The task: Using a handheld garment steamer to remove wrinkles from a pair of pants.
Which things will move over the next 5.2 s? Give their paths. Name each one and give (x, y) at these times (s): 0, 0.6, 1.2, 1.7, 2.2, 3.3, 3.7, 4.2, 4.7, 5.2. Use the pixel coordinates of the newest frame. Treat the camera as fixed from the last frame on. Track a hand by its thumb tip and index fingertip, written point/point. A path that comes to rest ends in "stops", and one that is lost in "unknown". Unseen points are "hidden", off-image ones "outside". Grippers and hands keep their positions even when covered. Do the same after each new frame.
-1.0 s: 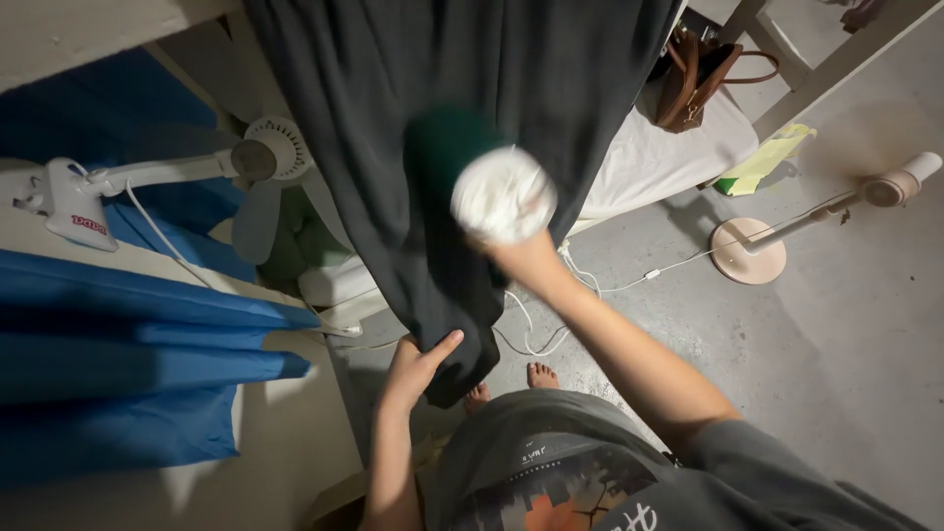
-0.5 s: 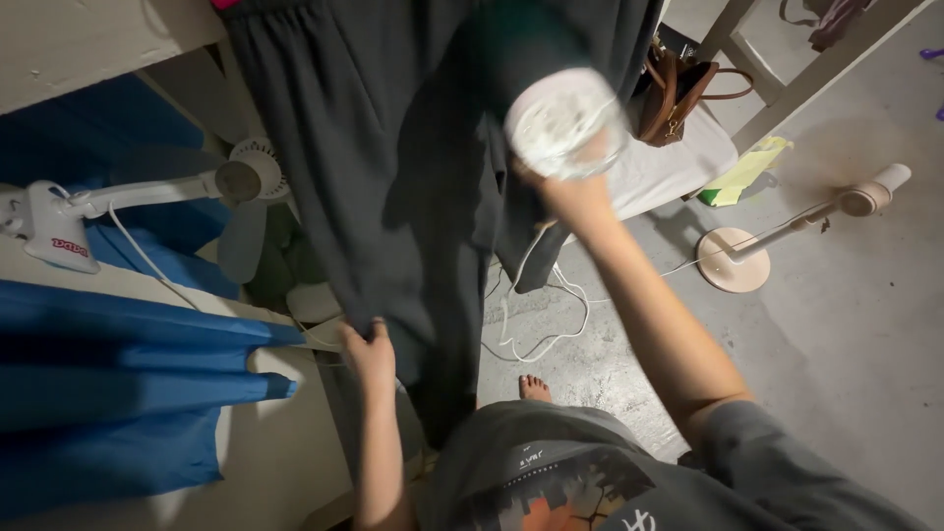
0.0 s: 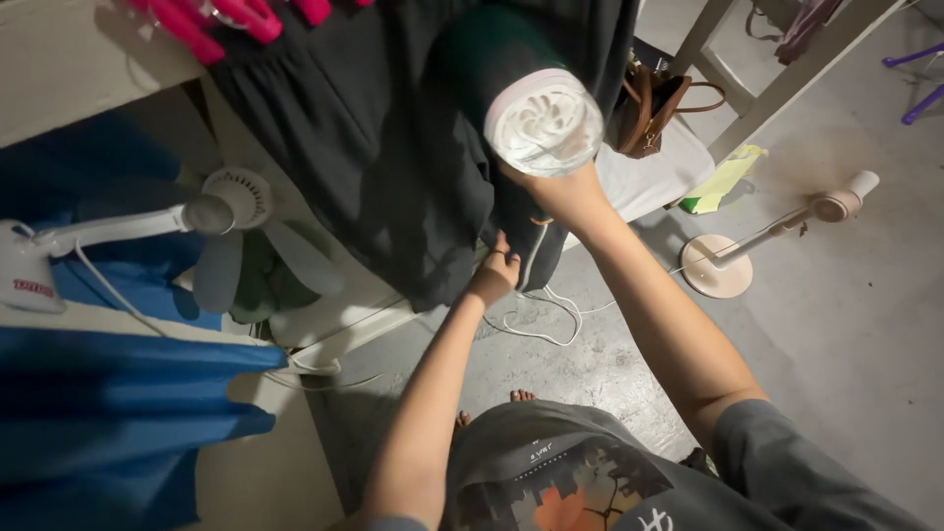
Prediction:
green handheld garment steamer: (525, 96) (534, 99) (501, 138) (463, 273) (436, 321) (487, 209) (539, 128) (579, 103) (595, 97) (572, 147)
dark gray pants: (413, 133) (401, 127) (379, 131) (372, 152) (375, 173) (378, 144) (391, 132) (401, 128) (399, 132) (371, 145)
left hand: (513, 252)/(506, 238) (441, 208)/(421, 189) (383, 267)/(380, 265) (355, 300)/(322, 305) (332, 302)/(324, 294) (413, 265)/(362, 255) (449, 264)/(420, 246) (481, 243)/(463, 232) (498, 240)/(473, 219) (503, 259)/(488, 249)
right hand: (503, 162)/(515, 118) (510, 162)/(520, 120) (485, 200)/(482, 173) (472, 315)/(466, 269) (462, 339)/(459, 295) (484, 255)/(480, 224) (517, 187)/(529, 152) (554, 154)/(565, 129) (570, 151)/(573, 132) (554, 184)/(563, 155)

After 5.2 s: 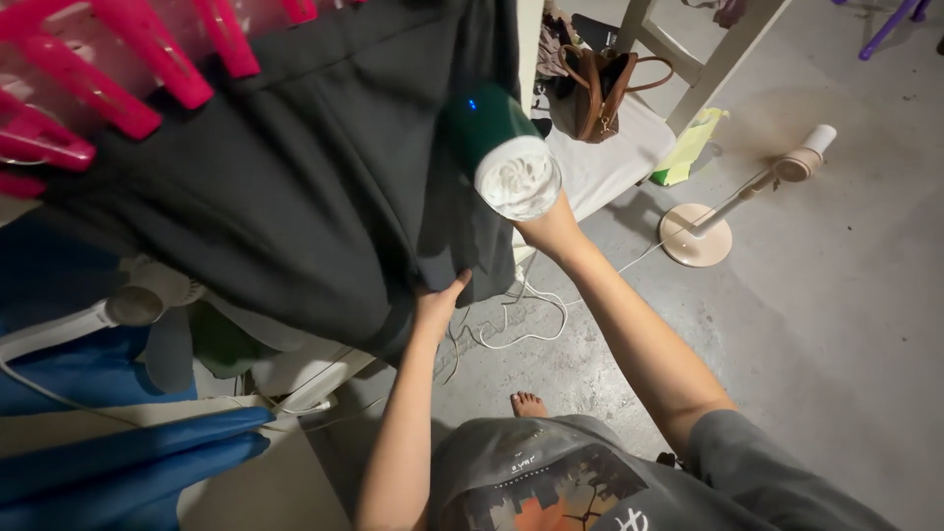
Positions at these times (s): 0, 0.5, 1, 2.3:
green handheld garment steamer: (504, 156) (549, 214) (549, 215) (540, 283)
dark gray pants: (317, 177) (331, 180) (332, 177) (344, 206)
left hand: (465, 271)/(452, 261) (444, 318)/(457, 307) (474, 266)/(499, 263) (461, 345)/(492, 337)
right hand: (493, 194)/(498, 164) (539, 260)/(544, 224) (541, 257)/(548, 215) (543, 332)/(536, 294)

